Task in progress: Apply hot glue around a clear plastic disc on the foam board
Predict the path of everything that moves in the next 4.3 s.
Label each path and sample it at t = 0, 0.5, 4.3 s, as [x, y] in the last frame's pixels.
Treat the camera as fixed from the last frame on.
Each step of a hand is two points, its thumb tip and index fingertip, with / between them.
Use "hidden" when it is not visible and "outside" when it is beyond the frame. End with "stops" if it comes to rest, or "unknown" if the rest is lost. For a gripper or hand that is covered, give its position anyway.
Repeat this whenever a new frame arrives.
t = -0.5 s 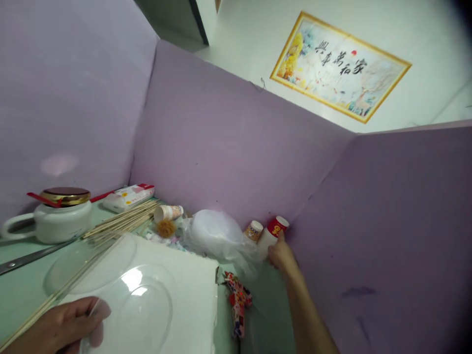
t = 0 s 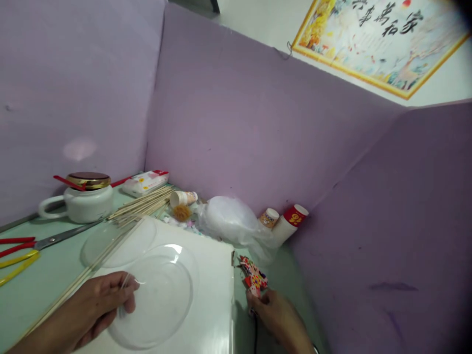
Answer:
large clear plastic disc: [150, 298] [154, 299] [154, 307]
left hand: [147, 282]/[134, 300] [144, 284]/[136, 294] [141, 298]/[137, 305]

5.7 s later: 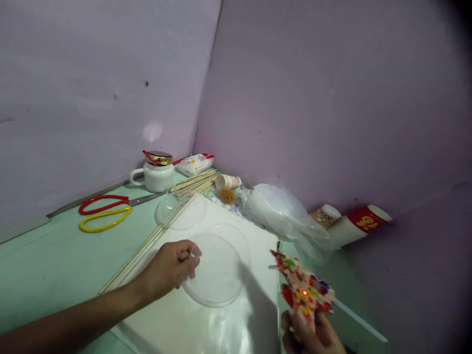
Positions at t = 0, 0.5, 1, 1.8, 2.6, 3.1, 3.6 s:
large clear plastic disc: [210, 269] [210, 261] [207, 269] [216, 277] [209, 272] [194, 261] hidden
floral hot glue gun: hidden [301, 263] [294, 264] [300, 272] [300, 272] [299, 267] [290, 264]
left hand: [201, 257]/[199, 258] [202, 248]/[200, 252] [200, 251]/[199, 254] [197, 270]/[196, 236] [200, 263]/[194, 238] [193, 234]/[186, 226] unknown

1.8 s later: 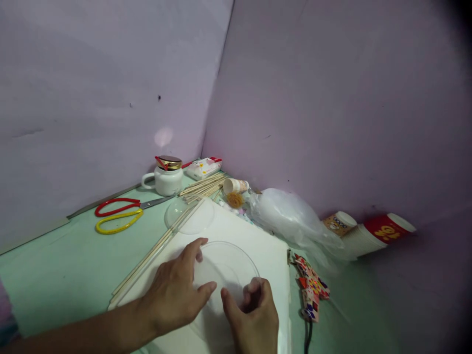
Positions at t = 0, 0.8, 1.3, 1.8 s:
large clear plastic disc: [225, 285] [219, 281] [203, 268] hidden
floral hot glue gun: [310, 283] [310, 283] [311, 278] [302, 275]
left hand: [206, 278]/[205, 242] [209, 271]/[202, 244] [203, 240]/[195, 231] unknown
right hand: [231, 286]/[247, 295] [231, 286]/[243, 282] [317, 280]/[315, 291] [296, 308]/[287, 287]

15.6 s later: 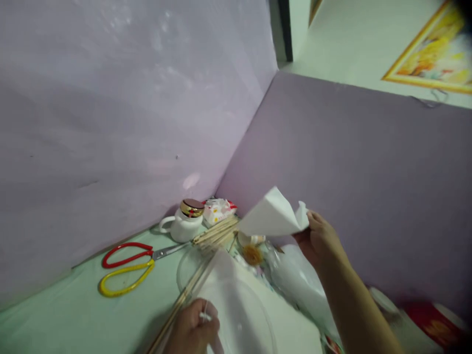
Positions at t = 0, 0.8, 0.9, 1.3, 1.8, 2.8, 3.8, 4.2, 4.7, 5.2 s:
large clear plastic disc: hidden [230, 342] [230, 351] [236, 352] outside outside outside outside outside outside
white tissue: [274, 215] outside outside outside outside outside outside outside outside outside

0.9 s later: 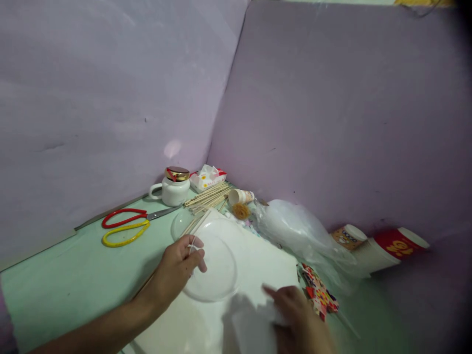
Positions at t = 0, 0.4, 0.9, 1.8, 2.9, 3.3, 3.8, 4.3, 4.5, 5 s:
large clear plastic disc: [209, 267] [213, 267] [217, 272] [226, 284] [222, 278] [223, 280] [220, 289] [215, 274] [218, 277] [217, 289]
white tissue: [255, 325] [270, 309] [263, 299] [227, 283] [227, 276] [226, 274] [214, 290] [239, 300] [251, 304] [211, 345]
left hand: [205, 247]/[203, 247] [209, 251]/[205, 251] [213, 257]/[209, 258] [219, 274]/[221, 279] [213, 264]/[212, 262] [213, 268]/[213, 265] [206, 270]/[210, 271] [205, 253]/[206, 252] [208, 261]/[209, 259] [204, 266]/[207, 266]
right hand: [284, 315]/[268, 279] [277, 302]/[281, 308] [265, 279]/[269, 271] [240, 289]/[229, 278] unknown

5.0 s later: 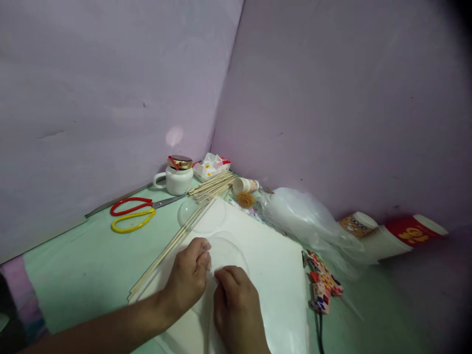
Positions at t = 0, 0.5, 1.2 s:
large clear plastic disc: [221, 274] [214, 264] [220, 244]
white tissue: [215, 325] [242, 299] [272, 273]
left hand: [208, 253]/[211, 253] [207, 242]/[208, 241] [201, 228]/[201, 228]

